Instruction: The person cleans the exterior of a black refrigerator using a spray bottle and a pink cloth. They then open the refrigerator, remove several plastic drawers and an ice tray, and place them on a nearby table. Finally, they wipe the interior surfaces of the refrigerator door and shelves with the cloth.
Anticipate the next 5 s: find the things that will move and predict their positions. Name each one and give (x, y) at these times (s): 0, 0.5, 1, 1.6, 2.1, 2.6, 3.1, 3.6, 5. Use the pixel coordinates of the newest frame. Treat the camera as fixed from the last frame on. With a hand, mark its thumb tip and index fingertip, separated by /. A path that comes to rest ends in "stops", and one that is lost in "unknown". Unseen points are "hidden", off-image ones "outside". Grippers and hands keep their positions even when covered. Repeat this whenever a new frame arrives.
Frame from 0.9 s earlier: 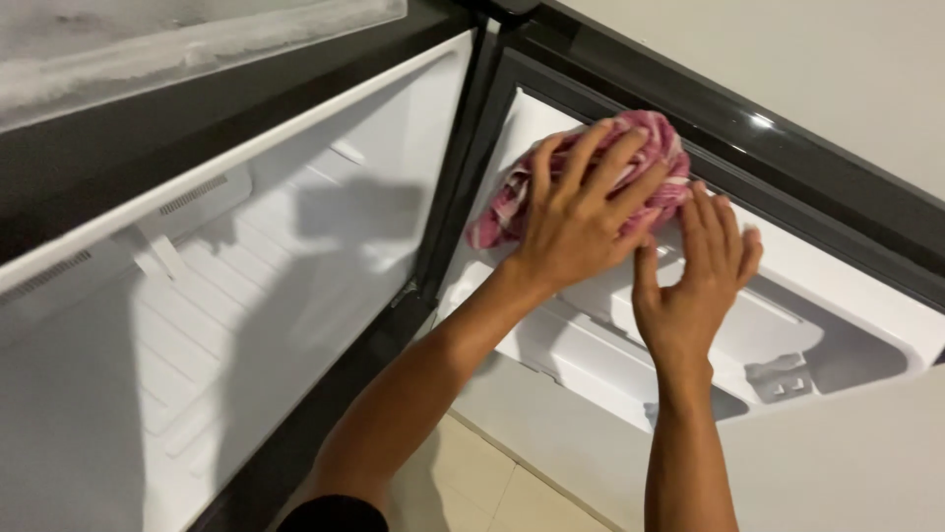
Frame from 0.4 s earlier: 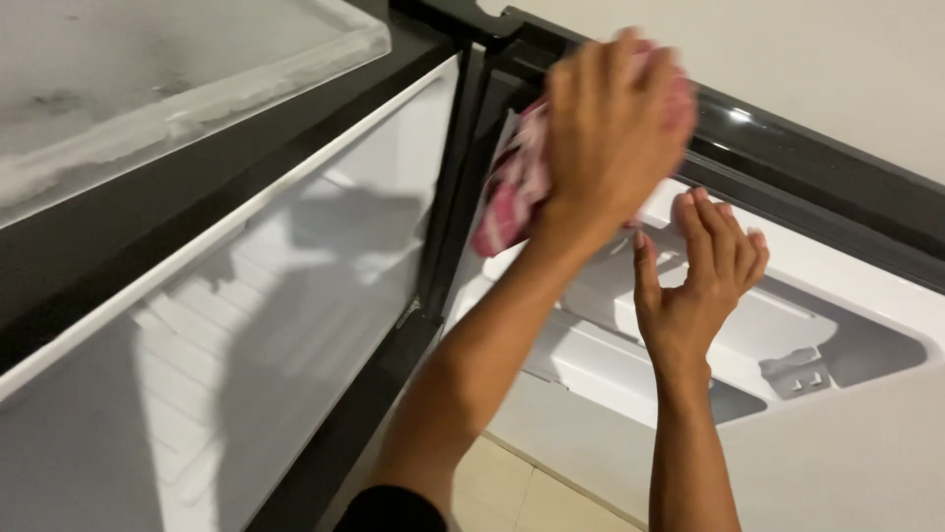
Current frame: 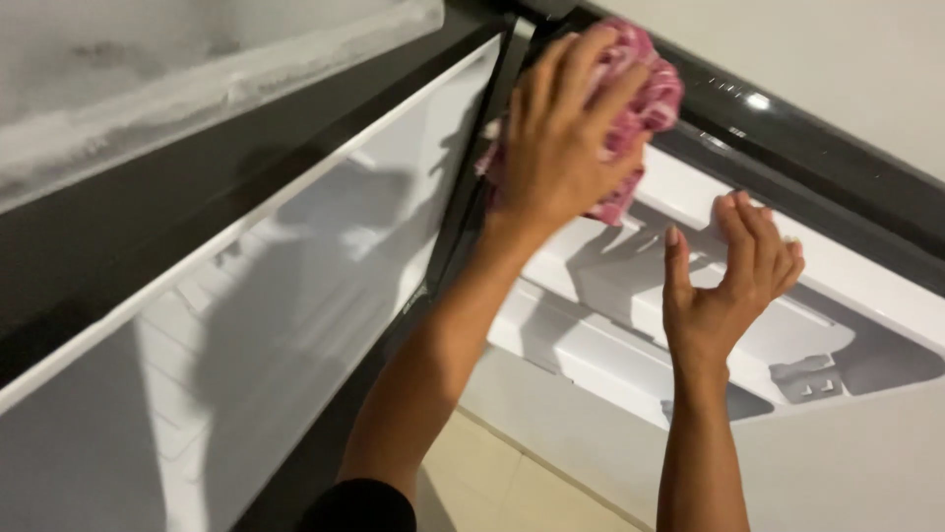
pink striped cloth: (598, 118) (468, 274) (507, 194) (562, 166) (533, 169) (450, 304) (549, 350) (611, 382) (466, 319)
left hand: (642, 142)/(646, 64) (492, 285)/(464, 247) (548, 197)/(503, 153) (647, 179)/(646, 142) (574, 187)/(522, 123) (458, 289)/(433, 273) (537, 326)/(503, 344) (605, 363)/(561, 389) (499, 323)/(476, 305)
right hand: (673, 233)/(718, 210) (672, 229)/(726, 205) (676, 228)/(720, 199) (685, 229)/(716, 196) (698, 265)/(714, 201) (691, 257)/(719, 187) (714, 263)/(730, 187) (747, 403)/(784, 371) (695, 426)/(721, 380)

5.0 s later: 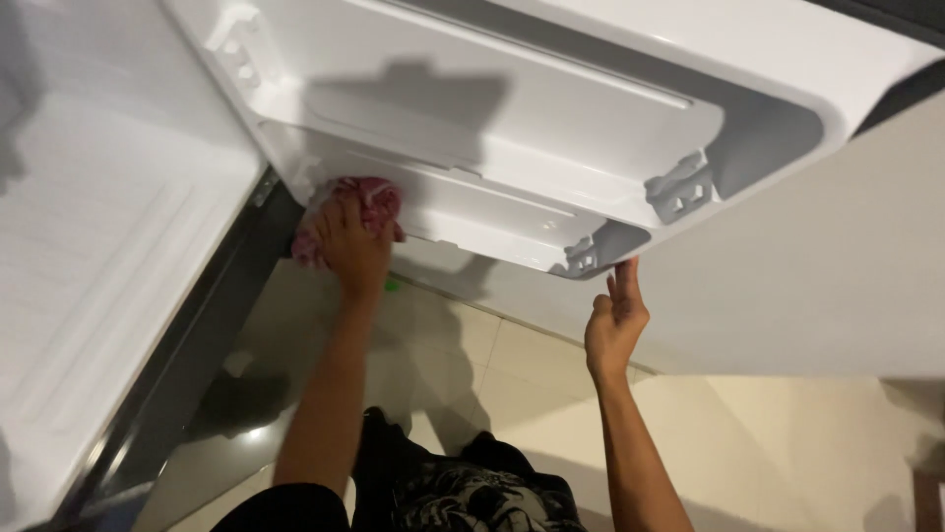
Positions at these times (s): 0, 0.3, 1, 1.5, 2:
pink striped cloth: (351, 217) (515, 239) (555, 250) (451, 216) (334, 164)
left hand: (393, 217)/(360, 199) (525, 246)/(505, 221) (552, 274)/(565, 240) (467, 218)/(468, 197) (356, 193)/(334, 159)
right hand: (606, 302)/(634, 250) (600, 300)/(622, 246) (599, 297)/(611, 241) (560, 289)/(608, 238) (451, 278)/(471, 230)

